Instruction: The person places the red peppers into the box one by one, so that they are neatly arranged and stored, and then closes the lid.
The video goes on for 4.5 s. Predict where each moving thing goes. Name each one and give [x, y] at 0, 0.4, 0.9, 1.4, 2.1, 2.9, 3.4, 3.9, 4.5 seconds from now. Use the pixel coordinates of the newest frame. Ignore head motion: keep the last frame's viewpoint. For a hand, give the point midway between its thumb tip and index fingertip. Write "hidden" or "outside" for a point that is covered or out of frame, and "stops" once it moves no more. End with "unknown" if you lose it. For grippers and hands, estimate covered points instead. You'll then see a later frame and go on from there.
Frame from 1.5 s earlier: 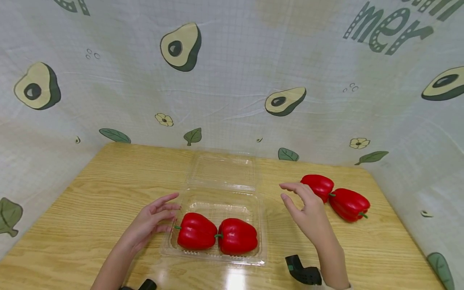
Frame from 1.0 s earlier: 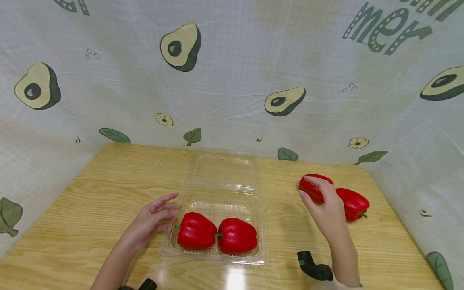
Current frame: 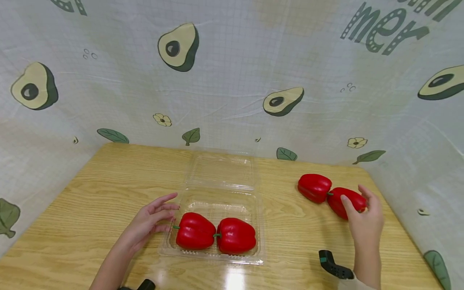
red bell pepper: [347, 203] [347, 203] [347, 203] [347, 203] [347, 203] [348, 203] [350, 203] [353, 199] [351, 187]
right hand: [359, 193] [367, 199] [367, 206] [363, 209] [359, 210] [359, 210] [363, 210] [368, 204] [360, 189]

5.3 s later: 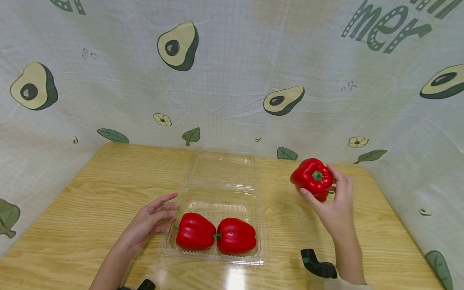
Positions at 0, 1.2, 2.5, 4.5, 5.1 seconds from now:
red bell pepper: [312, 177] [266, 191] [258, 196] [229, 204] [229, 205]
right hand: [320, 179] [270, 193] [262, 199] [227, 210] [225, 212]

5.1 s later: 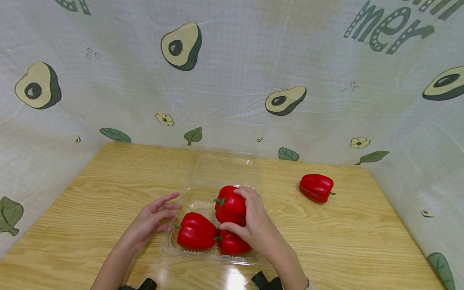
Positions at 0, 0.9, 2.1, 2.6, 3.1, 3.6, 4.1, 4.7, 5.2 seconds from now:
red bell pepper: [231, 205] [222, 201] [212, 202] [210, 201] [209, 201] [206, 199] stops
right hand: [228, 212] [220, 214] [219, 202] [211, 199] [207, 201] [207, 198] [206, 200] [205, 204] [204, 205]

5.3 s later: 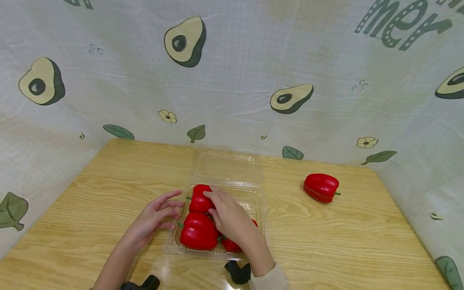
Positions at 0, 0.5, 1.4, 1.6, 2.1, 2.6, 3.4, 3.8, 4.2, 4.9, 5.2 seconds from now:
right hand: [207, 205] [206, 205] [226, 197] [241, 193] [294, 182] [334, 181] [342, 193] [342, 194] [339, 195] [334, 193] [331, 192]

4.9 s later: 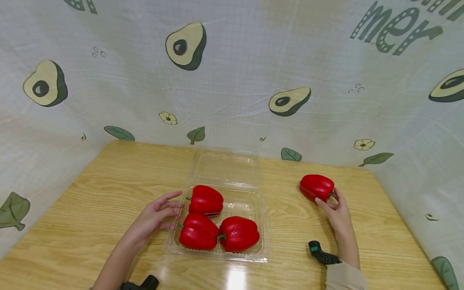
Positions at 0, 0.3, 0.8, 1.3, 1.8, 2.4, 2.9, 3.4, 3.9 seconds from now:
red bell pepper: [317, 188] [315, 188] [314, 188] [313, 189] [310, 189] [302, 178] [291, 177] [279, 180] [271, 183]
right hand: [332, 194] [329, 193] [325, 195] [324, 197] [323, 193] [311, 181] [298, 180] [285, 183] [277, 187]

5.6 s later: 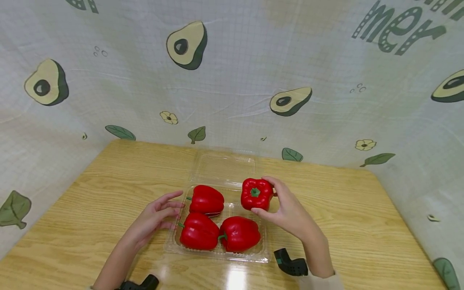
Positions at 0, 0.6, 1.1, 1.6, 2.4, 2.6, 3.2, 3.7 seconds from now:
red bell pepper: [257, 194] [251, 196] [248, 197] [245, 200] [243, 202] stops
right hand: [259, 196] [252, 197] [250, 198] [246, 201] [243, 203] [243, 203] [240, 206] [239, 210]

